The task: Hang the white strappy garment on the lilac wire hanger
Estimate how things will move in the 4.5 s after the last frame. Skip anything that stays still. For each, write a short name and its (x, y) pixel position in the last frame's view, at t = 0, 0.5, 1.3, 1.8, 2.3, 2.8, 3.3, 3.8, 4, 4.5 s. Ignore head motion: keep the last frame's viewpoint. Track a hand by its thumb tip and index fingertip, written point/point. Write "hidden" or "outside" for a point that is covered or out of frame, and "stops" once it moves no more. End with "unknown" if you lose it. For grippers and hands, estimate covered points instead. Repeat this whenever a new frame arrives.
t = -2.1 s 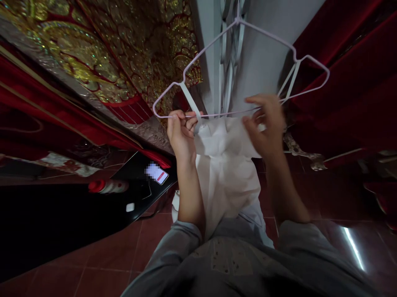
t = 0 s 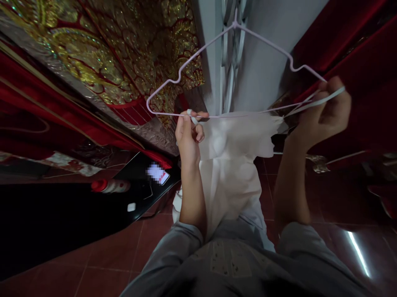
lilac wire hanger: (236, 74) (239, 74) (244, 77) (238, 75) (229, 76) (234, 75) (236, 77) (232, 74) stops
white strappy garment: (228, 167) (230, 167) (222, 175) (225, 174) (225, 170) (224, 172) (223, 171) (224, 170) (223, 170) (224, 165)
left hand: (187, 108)/(194, 118) (199, 110)/(200, 120) (198, 106)/(191, 94) (159, 105)/(167, 113) (154, 99)/(152, 105) (174, 110)/(177, 109) (140, 106)/(137, 93) (173, 108)/(171, 104) stops
right hand: (313, 92)/(306, 78) (257, 102)/(262, 80) (250, 118)/(263, 101) (276, 113)/(287, 102) (271, 84)/(291, 70) (232, 130)/(233, 118) (241, 129)/(240, 117) (272, 115)/(278, 97) (274, 95)/(270, 95) (312, 94)/(344, 69)

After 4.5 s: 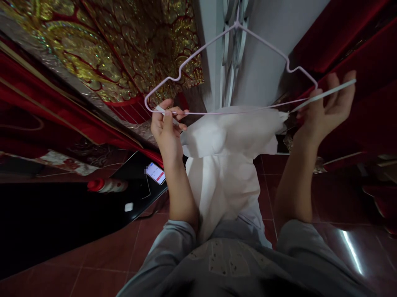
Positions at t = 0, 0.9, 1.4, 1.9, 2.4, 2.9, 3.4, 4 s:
lilac wire hanger: (235, 73) (245, 74) (241, 71) (237, 71) (239, 74) (238, 74) (228, 71) (231, 70)
white strappy garment: (223, 165) (223, 174) (227, 170) (225, 166) (224, 171) (221, 170) (226, 171) (227, 165)
left hand: (172, 105)/(170, 104) (193, 93)/(186, 94) (186, 110)/(191, 115) (180, 110)/(188, 116) (189, 117)/(196, 122) (123, 113)/(134, 102) (186, 109)/(189, 111) (186, 108)/(190, 107)
right hand: (312, 95)/(344, 71) (251, 121)/(262, 99) (256, 124)/(273, 100) unknown

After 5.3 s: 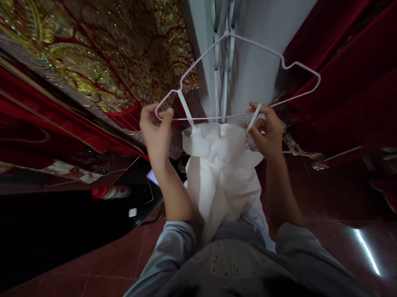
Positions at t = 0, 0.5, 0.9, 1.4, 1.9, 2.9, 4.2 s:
lilac wire hanger: (231, 79) (225, 77) (225, 78) (230, 80) (231, 81) (219, 79) (233, 78)
white strappy garment: (222, 175) (222, 169) (223, 171) (222, 175) (221, 173) (224, 167) (220, 173)
right hand: (242, 125)/(247, 106) (286, 110)/(309, 94) (275, 84)/(287, 68) (228, 133)/(226, 122) (232, 130)/(231, 130) unknown

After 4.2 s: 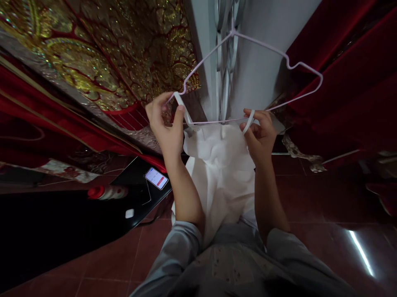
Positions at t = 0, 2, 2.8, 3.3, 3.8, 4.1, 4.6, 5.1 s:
lilac wire hanger: (236, 79) (224, 80) (233, 80) (229, 78) (226, 80) (227, 80) (229, 79) (230, 81)
white strappy garment: (221, 175) (224, 170) (222, 175) (223, 177) (225, 174) (226, 174) (227, 169) (226, 176)
right hand: (242, 124)/(243, 112) (272, 88)/(288, 75) (225, 134)/(224, 121) (220, 134)/(220, 119) (261, 117)/(255, 123) (256, 125)/(259, 122) (306, 80)/(337, 55) (236, 125)/(240, 112)

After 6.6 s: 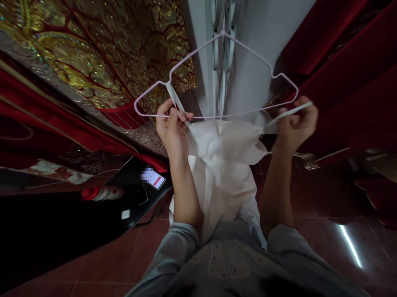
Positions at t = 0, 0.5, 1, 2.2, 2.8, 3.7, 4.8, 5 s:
lilac wire hanger: (220, 78) (223, 79) (228, 80) (224, 81) (220, 80) (219, 79) (232, 80) (232, 80)
left hand: (173, 101)/(173, 103) (182, 102)/(176, 109) (192, 110)/(186, 114) (166, 125)/(168, 134) (185, 113)/(192, 114) (187, 108)/(186, 118) (172, 102)/(168, 99) (178, 87)/(178, 100)
right hand: (275, 112)/(292, 99) (269, 93)/(278, 82) (228, 126)/(227, 117) (220, 134)/(218, 120) (216, 137)/(215, 120) (288, 85)/(315, 54) (237, 119)/(243, 113) (236, 123)/(241, 115)

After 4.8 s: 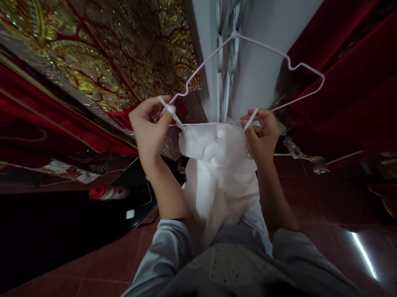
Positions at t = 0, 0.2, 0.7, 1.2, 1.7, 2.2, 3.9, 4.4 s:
lilac wire hanger: (237, 81) (237, 81) (231, 81) (224, 81) (223, 83) (230, 82) (243, 80) (242, 81)
white strappy garment: (218, 175) (220, 176) (225, 177) (226, 171) (225, 176) (221, 174) (225, 177) (222, 178)
left hand: (176, 104)/(172, 101) (182, 89)/(182, 102) (189, 116)/(194, 122) (182, 113)/(185, 121) (179, 119)/(189, 125) (122, 112)/(134, 101) (188, 125)/(192, 122) (197, 110)/(184, 102)
right hand: (242, 121)/(247, 114) (240, 124)/(245, 116) (233, 132)/(242, 116) (277, 90)/(288, 82) (228, 139)/(229, 120) (235, 133)/(233, 120) (251, 122)/(242, 120) (258, 123)/(244, 129)

